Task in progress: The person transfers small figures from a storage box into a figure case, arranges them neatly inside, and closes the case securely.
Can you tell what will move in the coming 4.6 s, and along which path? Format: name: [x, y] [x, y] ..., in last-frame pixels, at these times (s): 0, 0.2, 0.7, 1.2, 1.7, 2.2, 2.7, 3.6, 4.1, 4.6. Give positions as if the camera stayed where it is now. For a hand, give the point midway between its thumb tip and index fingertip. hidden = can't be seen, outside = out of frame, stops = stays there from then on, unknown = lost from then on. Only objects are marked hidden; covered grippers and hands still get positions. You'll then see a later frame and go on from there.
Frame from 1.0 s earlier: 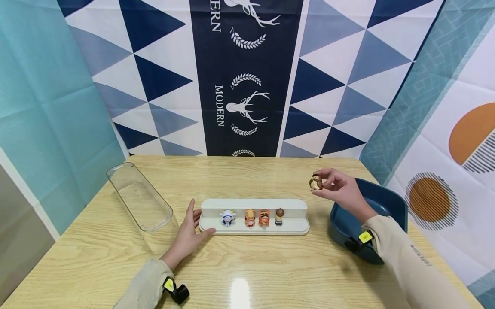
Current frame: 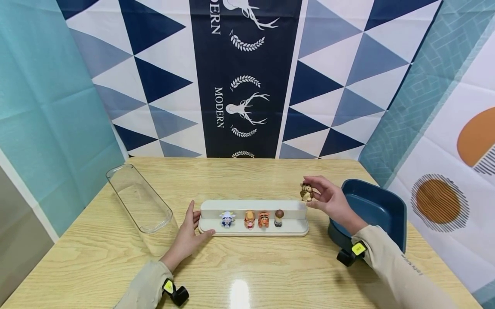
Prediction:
small brown owl figure: [306, 192] [304, 195] [299, 206] [295, 215] [293, 219] stops
right hand: [312, 191] [310, 194] [303, 204] [300, 213] [298, 217] [297, 222] [298, 224] [301, 220] [303, 215] [307, 212]

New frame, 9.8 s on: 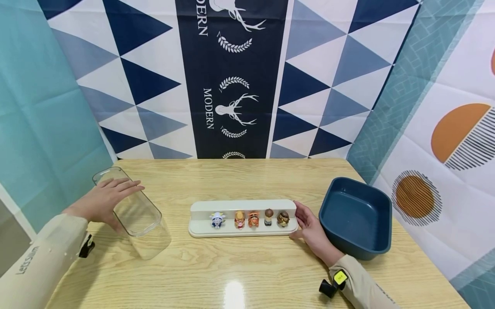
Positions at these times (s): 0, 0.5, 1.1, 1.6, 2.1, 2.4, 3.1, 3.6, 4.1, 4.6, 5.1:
clear plastic case cover: [128, 204] [127, 203] [130, 196] [126, 186] [144, 178] [158, 171] [194, 176] [217, 183] [233, 189] [242, 193] [243, 194]
left hand: [141, 211] [137, 207] [143, 199] [142, 189] [167, 177] [184, 172] [215, 175] [237, 180] [252, 187] [261, 188] [262, 190]

